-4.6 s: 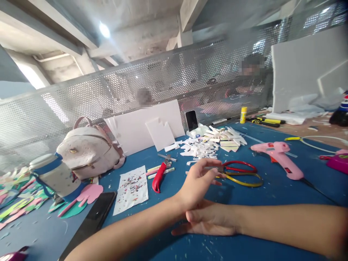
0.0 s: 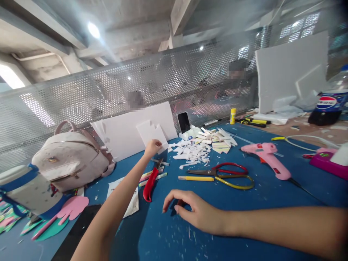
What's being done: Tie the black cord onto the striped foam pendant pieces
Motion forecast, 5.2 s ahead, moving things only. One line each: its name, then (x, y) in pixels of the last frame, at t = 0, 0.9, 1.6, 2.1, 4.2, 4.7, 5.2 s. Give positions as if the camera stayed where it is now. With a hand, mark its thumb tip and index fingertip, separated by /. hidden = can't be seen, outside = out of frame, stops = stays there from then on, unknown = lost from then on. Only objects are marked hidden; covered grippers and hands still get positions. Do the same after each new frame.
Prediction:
red utility knife: (151, 182) (151, 182) (149, 190) (194, 199) hidden hidden hidden
white foam piece: hidden (177, 259) outside (178, 257) outside stops
thin white foam sliver: hidden hidden hidden hidden hidden (203, 255) (190, 165)
right hand: (177, 208)/(164, 212) (183, 169)/(180, 171) (152, 178)/(150, 181) (176, 207)/(174, 200) unknown

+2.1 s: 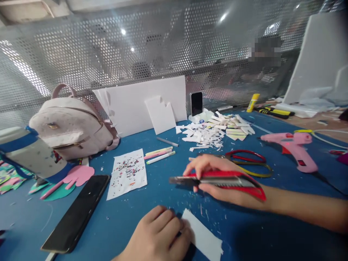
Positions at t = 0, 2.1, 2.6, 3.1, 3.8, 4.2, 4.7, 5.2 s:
red utility knife: (223, 182) hidden hidden hidden (308, 244) (306, 230) (220, 186) (226, 186)
white foam piece: (203, 236) (211, 245) (212, 246) (212, 246) (212, 246) (202, 233) (179, 192) (184, 193)
thin white foam sliver: hidden hidden (212, 230) (203, 147) (200, 148) stops
left hand: (187, 229)/(188, 234) (194, 238)/(198, 238) (205, 218)/(201, 216) (201, 147)/(199, 147) (197, 194)/(203, 184) (189, 230)/(190, 210) (170, 197)/(165, 187) (170, 199)/(167, 190)

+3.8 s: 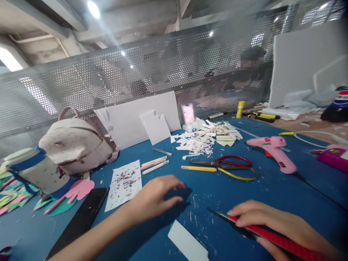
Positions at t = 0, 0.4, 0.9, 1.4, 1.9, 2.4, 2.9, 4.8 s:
red utility knife: (269, 237) (266, 224) (200, 190) (206, 190) (207, 184) (215, 216) (215, 225) outside
white foam piece: (188, 242) (182, 233) (164, 197) (167, 198) (178, 227) (179, 223) (177, 224) (179, 227)
left hand: (183, 199)/(189, 190) (175, 235)/(176, 215) (160, 204)/(155, 194) (160, 206)/(156, 197) (169, 223)/(176, 205) (170, 243)/(179, 231) (169, 239)/(180, 233) (171, 242)/(177, 235)
right hand: (251, 232)/(239, 226) (225, 213)/(210, 204) (177, 193)/(175, 179) (180, 184)/(179, 176) (184, 175)/(182, 179) (182, 211)/(180, 207) (186, 220)/(178, 214) outside

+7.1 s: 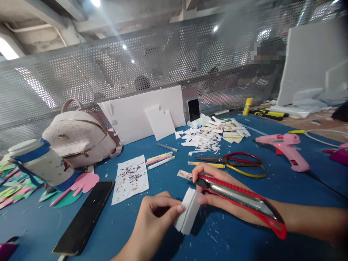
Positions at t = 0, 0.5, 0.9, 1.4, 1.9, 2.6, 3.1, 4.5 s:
red utility knife: (237, 196) (238, 197) (237, 187) (245, 232) (215, 252) (249, 257) (277, 260) (214, 199)
white foam piece: (188, 211) (188, 215) (193, 229) (190, 231) (188, 229) (194, 233) (194, 233) (189, 222)
left hand: (187, 204)/(189, 214) (188, 208)/(188, 221) (182, 233)/(191, 236) (185, 237)/(181, 210) (187, 235)/(184, 216) (189, 236)/(184, 218) (184, 231)/(188, 212) unknown
right hand: (197, 200)/(196, 182) (197, 202)/(196, 181) (204, 182)/(200, 186) (212, 238)/(199, 235) (215, 260)/(199, 258) unknown

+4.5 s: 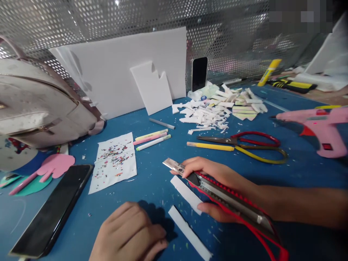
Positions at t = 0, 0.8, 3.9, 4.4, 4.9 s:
red utility knife: (228, 201) (250, 218) hidden hidden hidden
white foam piece: (189, 233) (188, 207) hidden (189, 225) (193, 235)
right hand: (199, 209)/(185, 176) (199, 214)/(192, 199) unknown

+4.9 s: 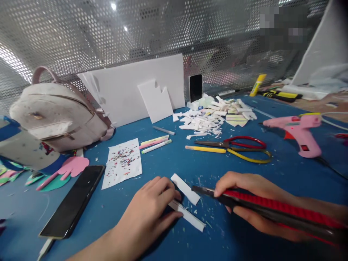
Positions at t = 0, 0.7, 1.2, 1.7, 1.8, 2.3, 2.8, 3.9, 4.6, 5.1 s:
white foam piece: (188, 215) (184, 209) (178, 210) (181, 218) (186, 232) (192, 249) (190, 247) (174, 207) (172, 201) (171, 202)
tiny white foam scrap: hidden hidden hidden (184, 197) (197, 207) (196, 211) (187, 208) hidden hidden hidden
left hand: (180, 209)/(183, 204) (176, 201)/(172, 184) (170, 202)/(158, 176) (175, 215)/(166, 186) (177, 225)/(170, 195) (180, 241)/(175, 208) (180, 240)/(176, 211) (165, 200)/(163, 198) (164, 199)/(159, 186) (165, 199)/(156, 182)

